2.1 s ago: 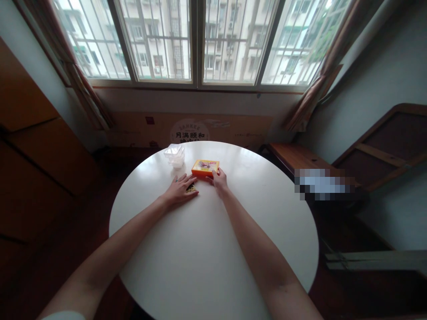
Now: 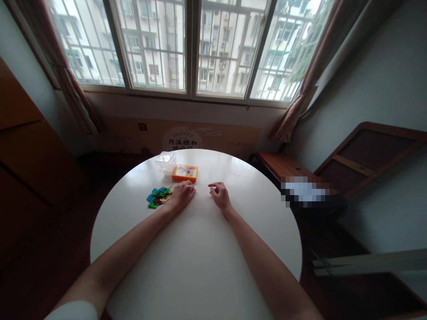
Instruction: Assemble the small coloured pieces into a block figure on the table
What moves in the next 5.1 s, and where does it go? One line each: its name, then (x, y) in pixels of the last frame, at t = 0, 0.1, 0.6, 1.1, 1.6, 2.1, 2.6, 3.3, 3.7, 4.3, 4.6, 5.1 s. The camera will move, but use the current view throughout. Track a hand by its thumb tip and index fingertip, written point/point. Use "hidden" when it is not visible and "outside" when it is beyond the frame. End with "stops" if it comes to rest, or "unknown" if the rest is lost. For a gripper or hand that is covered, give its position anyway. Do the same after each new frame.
pile of small coloured building blocks: (159, 197) (159, 197) (159, 197) (159, 197) (159, 197) (159, 197) (159, 197) (176, 192) (196, 202) (200, 208) stops
left hand: (194, 189)/(193, 193) (190, 188)/(189, 192) (198, 184)/(196, 176) (197, 182)/(192, 175) (203, 216)/(203, 199) (204, 217)/(203, 199) (188, 203)/(187, 191) (187, 196)/(186, 183) (203, 208)/(206, 194) (193, 186)/(189, 181) (195, 191)/(195, 188) (203, 209)/(210, 196)
right hand: (212, 188)/(208, 186) (211, 188)/(208, 186) (211, 188)/(207, 186) (211, 188)/(207, 186) (212, 191)/(218, 181) stops

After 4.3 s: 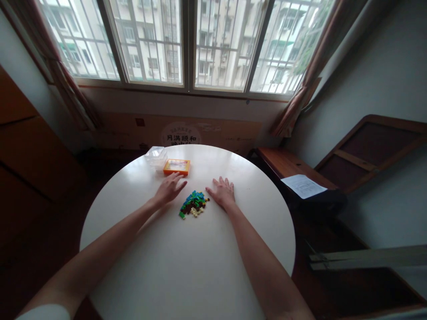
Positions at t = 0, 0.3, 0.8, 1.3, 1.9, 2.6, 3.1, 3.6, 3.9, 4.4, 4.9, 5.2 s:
orange plastic box with hinged lid: (177, 168) (177, 168) (177, 168) (177, 168) (177, 168) (179, 170) (173, 184) (169, 184) (168, 182) (170, 177) (172, 178) (167, 179)
left hand: (186, 182)/(184, 177) (189, 186)/(190, 184) (195, 205)/(203, 192) (156, 155)/(142, 147) (147, 152)/(144, 152) (189, 182)/(188, 172) (173, 194)/(175, 177) (170, 193)/(166, 174) (169, 193)/(165, 171) (169, 192)/(171, 180) (171, 188)/(173, 188) (171, 187)/(173, 184)

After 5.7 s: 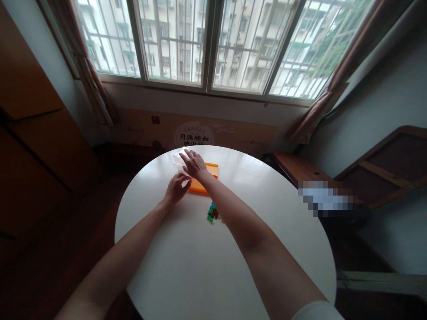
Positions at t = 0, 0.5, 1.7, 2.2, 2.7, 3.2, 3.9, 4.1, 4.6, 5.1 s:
clear plastic box with hinged lid: (182, 156) (184, 154) (193, 176) (205, 184) (201, 177) (208, 176) (224, 181) (228, 182) stops
left hand: (190, 181)/(192, 180) (187, 176)/(179, 163) (194, 178)/(190, 174) (200, 191)/(202, 171) (199, 185)/(194, 168) (199, 187)/(196, 173) (193, 187)/(196, 189) (193, 187)/(195, 188) (183, 175)/(183, 176) (187, 173)/(173, 161)
right hand: (185, 165)/(180, 154) (186, 159)/(182, 150) (203, 176)/(196, 174) (209, 170)/(208, 173) (203, 179)/(202, 179) (215, 183)/(214, 186) unknown

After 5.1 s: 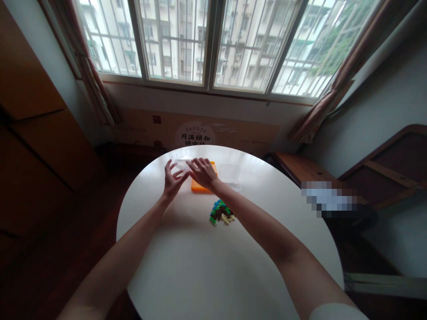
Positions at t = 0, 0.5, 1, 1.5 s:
clear plastic box with hinged lid: (183, 167) (197, 181) (200, 180) (207, 183)
left hand: (189, 173)/(174, 161) (201, 184)/(198, 175) (202, 185)/(202, 178) (202, 193)/(204, 176)
right hand: (189, 172)/(186, 163) (205, 185)/(199, 178) (207, 183)/(202, 179) (211, 168)/(209, 168)

